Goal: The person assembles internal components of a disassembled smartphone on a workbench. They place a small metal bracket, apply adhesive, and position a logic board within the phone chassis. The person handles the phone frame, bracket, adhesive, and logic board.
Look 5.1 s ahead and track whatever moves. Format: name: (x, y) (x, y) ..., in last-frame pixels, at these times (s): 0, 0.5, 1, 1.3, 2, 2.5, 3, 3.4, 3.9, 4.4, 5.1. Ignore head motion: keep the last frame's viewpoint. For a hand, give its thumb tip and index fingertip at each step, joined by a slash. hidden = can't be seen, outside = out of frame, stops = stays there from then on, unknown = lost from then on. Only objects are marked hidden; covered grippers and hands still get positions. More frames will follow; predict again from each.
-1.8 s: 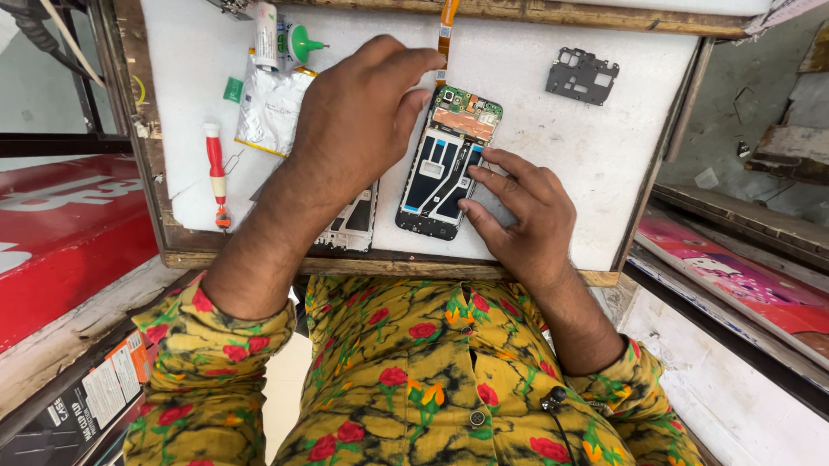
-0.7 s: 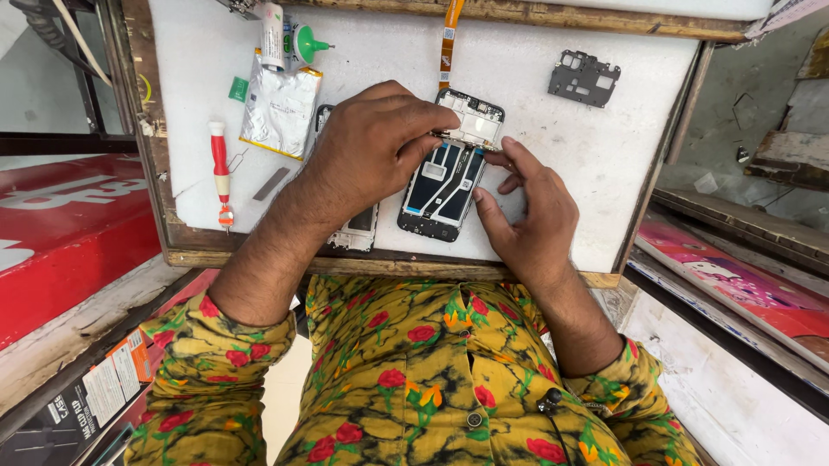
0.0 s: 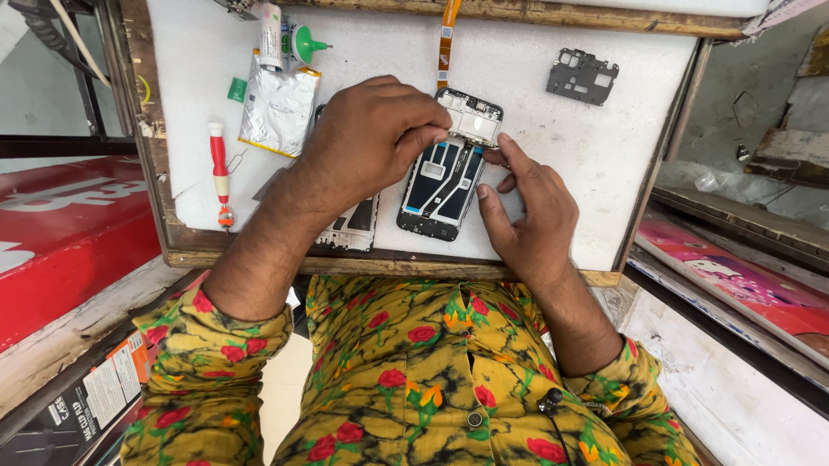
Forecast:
green logic board with copper shield: (469, 142) (512, 175) (533, 169) (533, 171) (531, 176) (527, 178) (457, 152) (479, 111) (477, 113) stops
bare black and silver phone frame: (356, 217) (356, 217) (304, 174) (336, 174) (383, 203) (337, 120) (342, 111) stops
left hand: (444, 137)/(440, 121) (477, 182)/(482, 163) (368, 222)/(330, 183) (362, 234)/(343, 178) (331, 234)/(386, 190) (391, 192)/(378, 149) (417, 159)/(438, 134) (457, 105)/(471, 91) (460, 104)/(474, 92) (457, 105)/(475, 86) (450, 104)/(471, 93)
right hand: (482, 187)/(502, 135) (525, 180)/(533, 163) (565, 170)/(560, 171) (565, 175)/(560, 174) (563, 179)/(561, 178) (558, 182)/(554, 180) (505, 191)/(516, 171) (472, 200)/(483, 173) (470, 200)/(478, 176) stops

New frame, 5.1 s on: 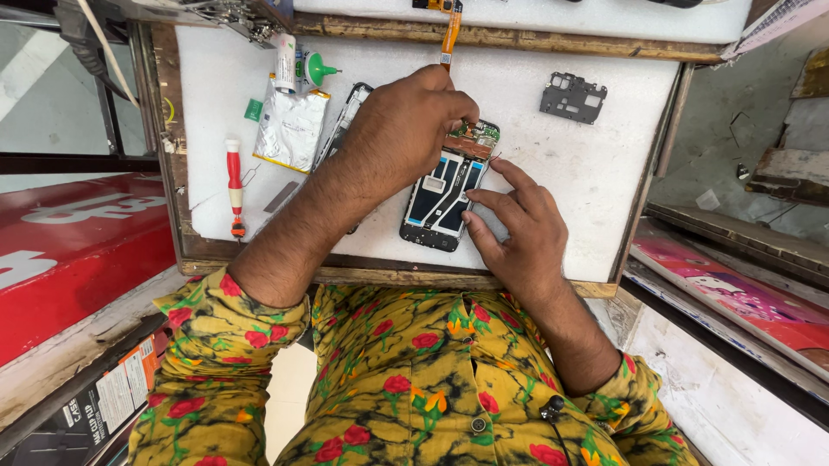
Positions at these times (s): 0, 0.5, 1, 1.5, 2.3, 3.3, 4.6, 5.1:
left hand: (448, 126)/(468, 116) (448, 126)/(468, 116) (440, 152)/(439, 114) (434, 151)/(462, 113) (442, 157)/(461, 124) (433, 150)/(440, 113) (439, 161)/(444, 115) (443, 163)/(449, 116)
right hand: (466, 217)/(473, 196) (465, 218)/(472, 194) (467, 217)/(477, 180) (465, 215)/(473, 170) (465, 211)/(469, 170) (465, 211)/(471, 175) (474, 202)/(496, 140) (479, 195)/(498, 134)

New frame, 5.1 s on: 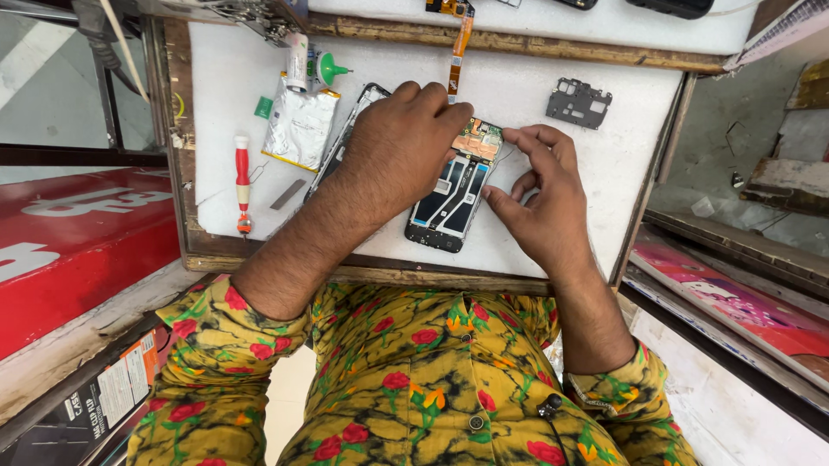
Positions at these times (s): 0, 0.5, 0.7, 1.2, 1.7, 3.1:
left hand: (450, 161)/(458, 115) (451, 157)/(462, 112) (447, 157)/(462, 114) (449, 154)/(460, 116) (450, 146)/(458, 121) (474, 151)/(454, 140)
right hand: (485, 193)/(506, 133) (491, 185)/(508, 132) (492, 184)/(506, 134) (490, 183)/(503, 138) (492, 183)/(490, 143) (478, 189)/(486, 148)

